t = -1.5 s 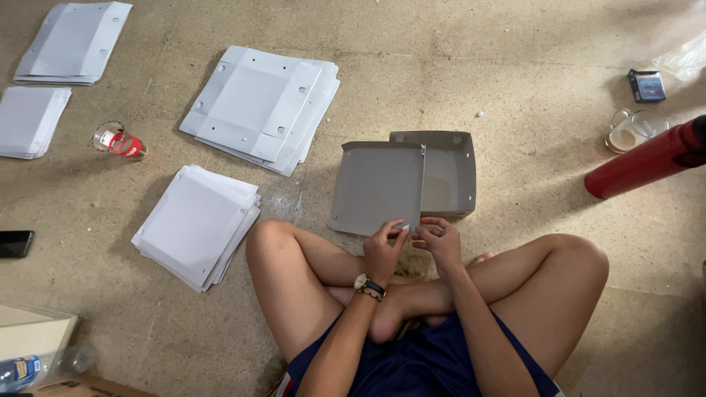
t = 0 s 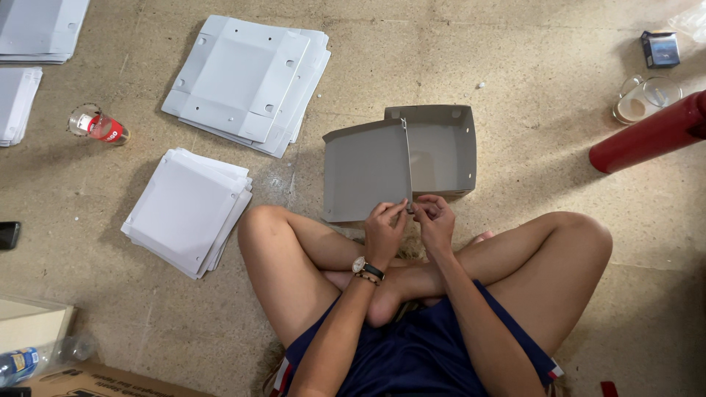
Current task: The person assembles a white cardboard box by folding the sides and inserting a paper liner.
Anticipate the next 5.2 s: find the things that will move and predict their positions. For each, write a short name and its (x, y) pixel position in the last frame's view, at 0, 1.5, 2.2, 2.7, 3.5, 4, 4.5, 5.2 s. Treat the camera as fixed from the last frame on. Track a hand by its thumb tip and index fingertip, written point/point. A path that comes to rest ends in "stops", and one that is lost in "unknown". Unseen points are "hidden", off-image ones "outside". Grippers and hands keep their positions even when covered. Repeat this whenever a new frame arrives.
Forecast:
shallow white cardboard box lid: (367, 172) (364, 171) (365, 170) (359, 171) (381, 177) (414, 180) (404, 160) (405, 143)
left hand: (402, 207)/(405, 197) (405, 208)/(402, 198) (405, 206)/(404, 196) (404, 212)/(405, 193) (371, 216)/(387, 191) (384, 239)/(390, 235) (403, 214)/(402, 212) (420, 214)/(424, 198)
right hand: (415, 204)/(419, 198) (412, 206)/(419, 199) (413, 205)/(419, 197) (398, 219)/(412, 190) (437, 200)/(441, 193) (478, 187)/(483, 180) (430, 202)/(444, 199) (424, 212)/(435, 200)

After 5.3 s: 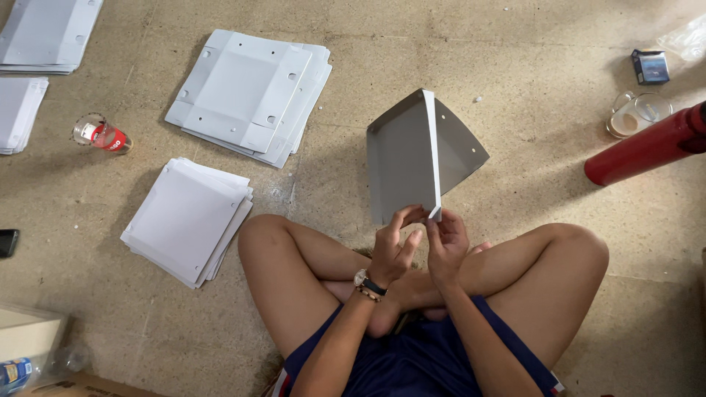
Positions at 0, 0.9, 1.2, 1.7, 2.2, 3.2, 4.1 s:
shallow white cardboard box lid: (403, 158) (370, 204) (368, 209) (366, 212) (365, 211) (362, 210) (360, 209)
left hand: (420, 226)/(422, 204) (420, 217)/(415, 216) (423, 216)/(416, 217) (419, 214)/(415, 216) (415, 213)/(413, 218) stops
right hand: (431, 221)/(439, 211) (429, 217)/(429, 213) (429, 216)/(427, 212) (427, 216)/(424, 214) (424, 217)/(423, 216) (425, 215)/(423, 213) (420, 216)/(421, 210)

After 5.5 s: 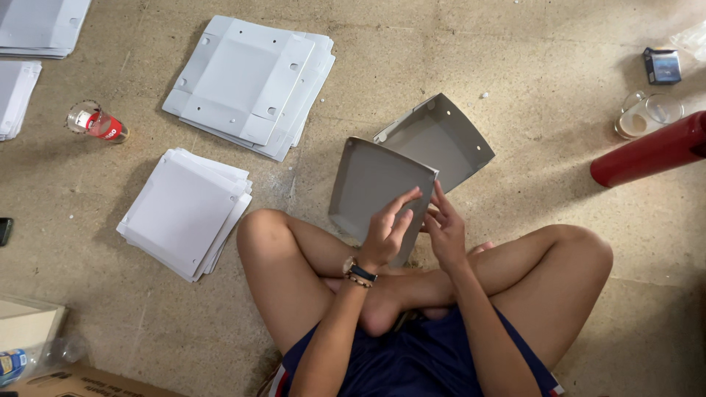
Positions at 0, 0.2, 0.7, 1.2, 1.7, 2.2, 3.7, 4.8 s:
shallow white cardboard box lid: (378, 194) (393, 198) (389, 191) (375, 188) (373, 189) (368, 191) (365, 192) (374, 193)
left hand: (409, 211)/(418, 190) (422, 258)/(419, 231) (421, 241)/(422, 237) (408, 228)/(411, 219) (409, 226)/(409, 213) (411, 227)/(409, 213) (410, 230)/(409, 208) (411, 238)/(423, 217)
right hand: (426, 218)/(439, 184) (439, 207)/(454, 184) (450, 200)/(453, 198) (423, 221)/(419, 224) (421, 220)/(414, 222) (419, 221)/(412, 224) (417, 221)/(413, 221) (420, 225)/(426, 216)

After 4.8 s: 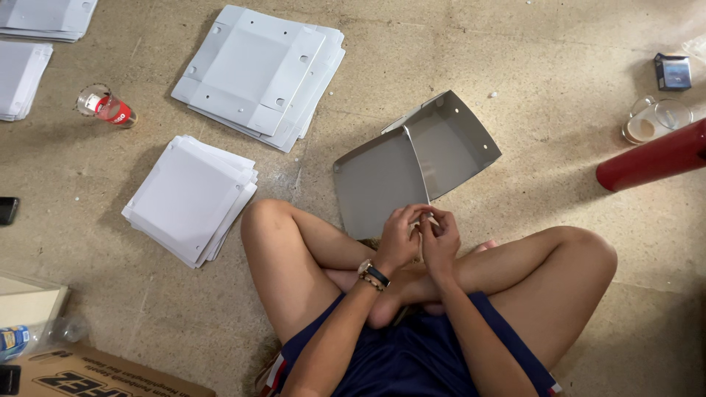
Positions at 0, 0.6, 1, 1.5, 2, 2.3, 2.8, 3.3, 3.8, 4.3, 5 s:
shallow white cardboard box lid: (381, 182) (417, 154) (410, 151) (410, 156) (554, 158) (566, 174) (525, 174) (404, 178) (437, 184) (449, 176) (406, 181)
deep white cardboard box base: (446, 144) (446, 144) (446, 144) (446, 144) (446, 144) (457, 149) (437, 175) (351, 193) (298, 151) (334, 169) (370, 230)
left hand: (416, 228)/(429, 208) (361, 195)/(355, 185) (362, 196)/(358, 186) (355, 195)/(353, 187) (430, 197)/(420, 176) (419, 212)/(412, 208) (401, 209)/(379, 187) (386, 198)/(378, 192) (344, 167)/(347, 165) (354, 203)/(350, 181) (358, 196)/(351, 191)
right hand: (425, 216)/(432, 207) (462, 205)/(469, 195) (455, 207)/(463, 196) (445, 215)/(460, 203) (544, 203)/(575, 212) (554, 208)/(595, 208) (527, 210)/(557, 205) (398, 234)/(421, 198) (471, 191)/(472, 194) (482, 185)/(479, 192) (435, 194)/(462, 179)

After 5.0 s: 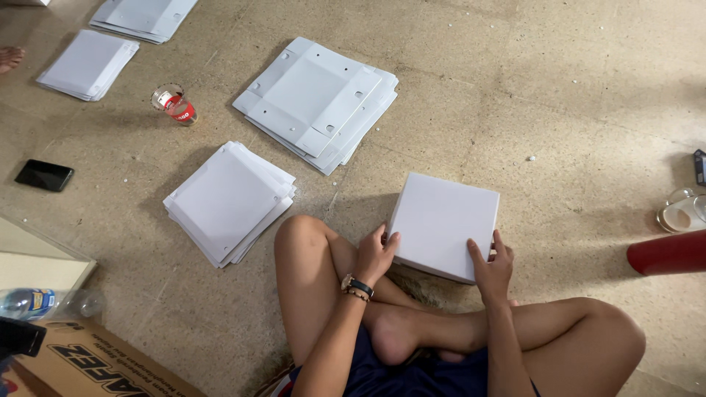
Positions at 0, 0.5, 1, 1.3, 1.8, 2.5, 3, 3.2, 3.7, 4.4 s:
deep white cardboard box base: (436, 268) (438, 274) (436, 277) (436, 277) (440, 278) (452, 272) hidden hidden hidden hidden
left hand: (397, 232)/(389, 225) (403, 242)/(386, 231) (398, 244)/(376, 223) (398, 247)/(379, 224) (398, 248)/(392, 222) (427, 235)/(405, 201) (425, 231)/(407, 206) (421, 210)/(401, 192) (418, 196)/(407, 178) (417, 199)/(406, 179)
right hand: (471, 243)/(499, 234) (469, 245)/(494, 239) (464, 255)/(494, 245) (464, 256)/(493, 246) (472, 257)/(491, 249) (472, 233)/(499, 216) (476, 230)/(500, 215) (483, 228)/(503, 227) (484, 223)/(489, 226) (483, 223)/(487, 223)

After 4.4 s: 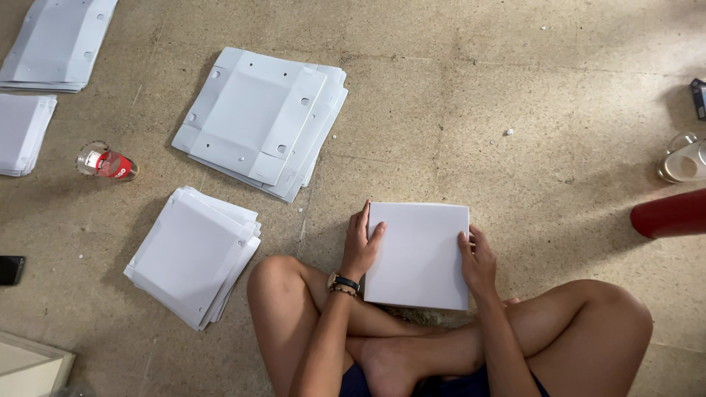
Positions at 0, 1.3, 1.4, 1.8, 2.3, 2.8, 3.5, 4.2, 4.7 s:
shallow white cardboard box lid: (417, 255) (417, 260) (421, 256) (502, 223) (503, 216) (554, 196) hidden hidden hidden
deep white cardboard box base: hidden (416, 315) (419, 311) (495, 258) (502, 245) (552, 227) hidden hidden hidden
left hand: (383, 224)/(368, 201) (382, 249)/(364, 242) (372, 245)/(357, 241) (368, 252)/(357, 246) (377, 257)/(360, 245) (365, 258)/(347, 242) (374, 249)/(361, 234) unknown
right hand: (462, 233)/(467, 228) (447, 275)/(464, 246) (452, 273)/(468, 246) (512, 249)/(503, 249) (510, 250)/(495, 251) (509, 244)/(515, 248) (406, 251)/(405, 243) (262, 188)/(259, 161) (265, 182)/(261, 168)

